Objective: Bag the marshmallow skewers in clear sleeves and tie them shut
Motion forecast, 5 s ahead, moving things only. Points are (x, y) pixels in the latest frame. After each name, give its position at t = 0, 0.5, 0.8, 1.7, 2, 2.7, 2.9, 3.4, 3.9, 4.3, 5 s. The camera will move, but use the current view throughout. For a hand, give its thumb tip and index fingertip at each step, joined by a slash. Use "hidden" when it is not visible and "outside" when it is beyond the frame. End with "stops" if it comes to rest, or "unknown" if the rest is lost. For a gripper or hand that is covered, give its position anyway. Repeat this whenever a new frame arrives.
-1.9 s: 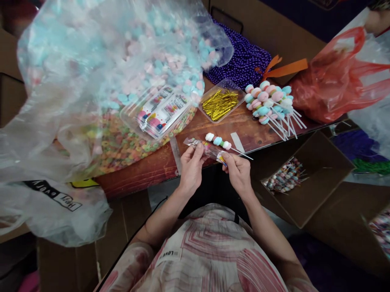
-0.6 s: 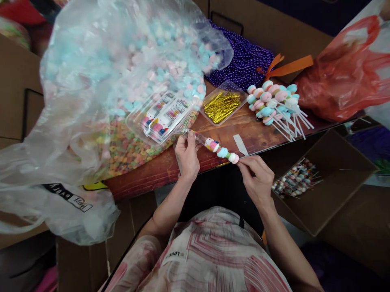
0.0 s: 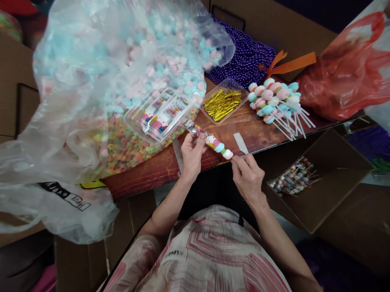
marshmallow skewer: (219, 148) (216, 147) (215, 147) (213, 147) (215, 146) (208, 145) (210, 144) (202, 136) (205, 123) stops
clear printed sleeve: (201, 134) (199, 134) (197, 133) (198, 131) (199, 133) (201, 138) (203, 137) (199, 132) (204, 121) stops
left hand: (204, 133)/(203, 134) (212, 137)/(210, 136) (205, 133)/(206, 136) (207, 132)/(212, 139) (208, 133)/(210, 139) (203, 131)/(206, 136) (208, 134)/(210, 138) (208, 133)/(210, 137) (209, 140)/(210, 138) (208, 140)/(206, 139) (204, 140)/(207, 139)
right hand: (234, 159)/(227, 161) (227, 159)/(223, 164) (231, 157)/(225, 163) (224, 157)/(222, 164) (229, 156)/(224, 160) (223, 156)/(219, 161) (221, 153)/(217, 159) (217, 161)/(216, 168) (214, 152)/(210, 156) (211, 154)/(207, 154) (209, 157)/(208, 161)

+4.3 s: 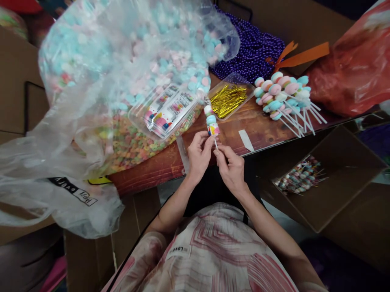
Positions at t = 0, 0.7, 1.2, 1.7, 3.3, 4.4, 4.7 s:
marshmallow skewer: (211, 120) (211, 120) (209, 122) (201, 121) (197, 109) (226, 124) (228, 126)
clear printed sleeve: (210, 118) (210, 118) (209, 120) (201, 121) (197, 109) (226, 124) (228, 126)
left hand: (213, 137)/(211, 136) (209, 137)/(212, 136) (212, 139)/(215, 143) (206, 136)/(207, 137) (199, 125)/(198, 131) (220, 134)/(215, 143) (223, 139)/(218, 145)

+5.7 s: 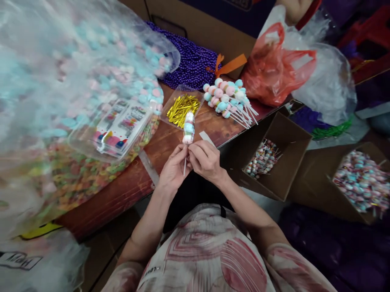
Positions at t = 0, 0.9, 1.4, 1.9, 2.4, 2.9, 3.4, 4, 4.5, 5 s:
marshmallow skewer: (189, 129) (235, 143) hidden hidden hidden hidden hidden hidden hidden hidden
clear printed sleeve: (189, 129) (235, 143) hidden hidden hidden hidden hidden hidden hidden hidden
gold twist tie: (187, 145) (233, 161) hidden hidden hidden hidden hidden hidden hidden hidden
clear printed sleeve: hidden hidden (118, 119) (112, 108) (193, 125) (191, 145) (182, 143) (170, 137) (168, 136) (171, 133)
left hand: (191, 145)/(186, 150) (236, 162)/(237, 165) (123, 130)/(120, 121) (120, 115)/(124, 115) (186, 137)/(185, 131) (195, 142)/(192, 142) (184, 139)/(182, 142) (160, 131)/(160, 137) (153, 128)/(158, 135) (156, 127)/(162, 133)
right hand: (190, 150)/(185, 152) (231, 172)/(232, 167) (245, 154)/(247, 154) (207, 158)/(207, 155) (192, 148)/(194, 153) (201, 147)/(204, 151) (197, 143)/(201, 155) (194, 124)/(199, 134) (228, 94)/(224, 99) (230, 141)/(227, 142)

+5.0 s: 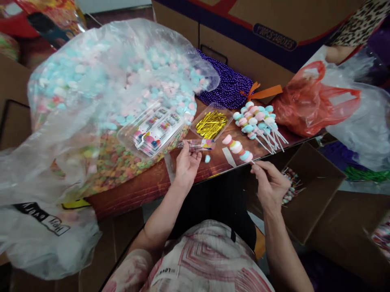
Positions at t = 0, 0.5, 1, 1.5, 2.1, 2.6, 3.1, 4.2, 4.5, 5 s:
clear printed sleeve: (197, 145) (192, 147) (187, 188) (185, 185) (183, 181) (182, 182) (185, 182) (190, 168) (197, 165) (197, 166)
marshmallow skewer: (236, 148) (223, 159) (218, 174) (220, 170) (209, 171) (207, 171) (204, 169) (210, 159) stops
blue marshmallow piece: (207, 159) (207, 159) (207, 159) (199, 176) (198, 163) (198, 164) (196, 163) (204, 152) stops
left hand: (186, 137)/(190, 143) (180, 139)/(182, 144) (194, 173)/(192, 174) (200, 178)/(205, 175) (199, 161)/(197, 159) (199, 163)/(198, 160) (199, 161)/(200, 160) (179, 144)/(185, 137) (185, 149)/(190, 146) (189, 156)/(186, 158)
right hand: (255, 165)/(251, 166) (242, 174)/(239, 176) (236, 185)/(235, 188) (235, 183)/(231, 182) (227, 182)/(223, 181) (226, 182)/(220, 182) (221, 180)/(215, 180) (210, 180)/(207, 176) (205, 174)/(205, 179) (213, 166)/(212, 181)

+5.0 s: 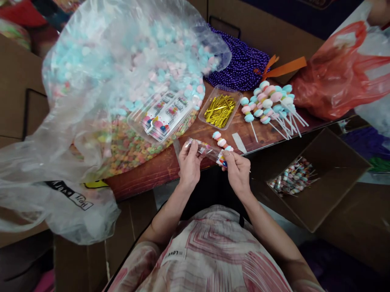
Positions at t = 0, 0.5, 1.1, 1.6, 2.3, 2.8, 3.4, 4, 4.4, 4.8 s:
clear printed sleeve: (207, 150) (198, 142) (194, 139) (196, 140) (196, 142) (198, 142) (204, 144) (203, 140) stops
marshmallow skewer: (222, 143) (223, 142) (227, 149) (223, 155) (223, 157) (236, 150) (214, 131) (237, 129) (236, 150) (228, 156)
blue marshmallow piece: (216, 135) (216, 134) (218, 140) (214, 147) (214, 151) (231, 137) (209, 119) (236, 114) (230, 139) hidden
left hand: (198, 140)/(196, 142) (187, 131)/(188, 138) (180, 129)/(185, 136) (181, 128)/(182, 136) (185, 129)/(186, 137) (185, 130)/(186, 138) (202, 142)/(203, 143) (199, 135)/(197, 140) (198, 131)/(197, 136) (197, 129)/(198, 136)
right hand: (223, 150)/(222, 165) (235, 155)/(236, 155) (244, 166)/(239, 168) (243, 168)/(238, 169) (244, 169)/(240, 170) (246, 167)/(244, 168) (222, 150)/(222, 155) (236, 152)/(236, 156) (247, 168)/(243, 171) (248, 171)/(243, 171)

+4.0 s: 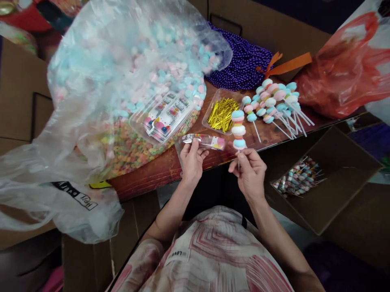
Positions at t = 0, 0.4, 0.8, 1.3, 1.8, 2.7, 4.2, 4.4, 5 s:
clear printed sleeve: (204, 141) (203, 137) (205, 139) (206, 141) (207, 139) (202, 137) (200, 126) (206, 126) (222, 131)
marshmallow skewer: (239, 130) (237, 151) (230, 157) (221, 153) (213, 148) (199, 133) (200, 126) (206, 126) (222, 131)
blue marshmallow piece: (238, 114) (231, 139) hidden hidden hidden hidden (202, 112) (208, 114) (229, 120)
gold twist tie: hidden hidden hidden hidden hidden hidden (227, 117) (201, 147) (214, 148)
left hand: (199, 136)/(198, 140) (199, 132)/(198, 137) (198, 130)/(199, 136) (203, 133)/(205, 138) (208, 136)/(211, 141) (216, 144)/(217, 144) (199, 136)/(195, 139) (205, 139)/(199, 142) (216, 143)/(211, 148)
right hand: (237, 153)/(238, 157) (249, 169)/(246, 172) (250, 172)/(246, 172) (240, 168)/(236, 169) (228, 162)/(224, 165) (217, 157)/(216, 165) (227, 121)/(225, 115) (210, 146)/(208, 147) (217, 149)/(218, 153)

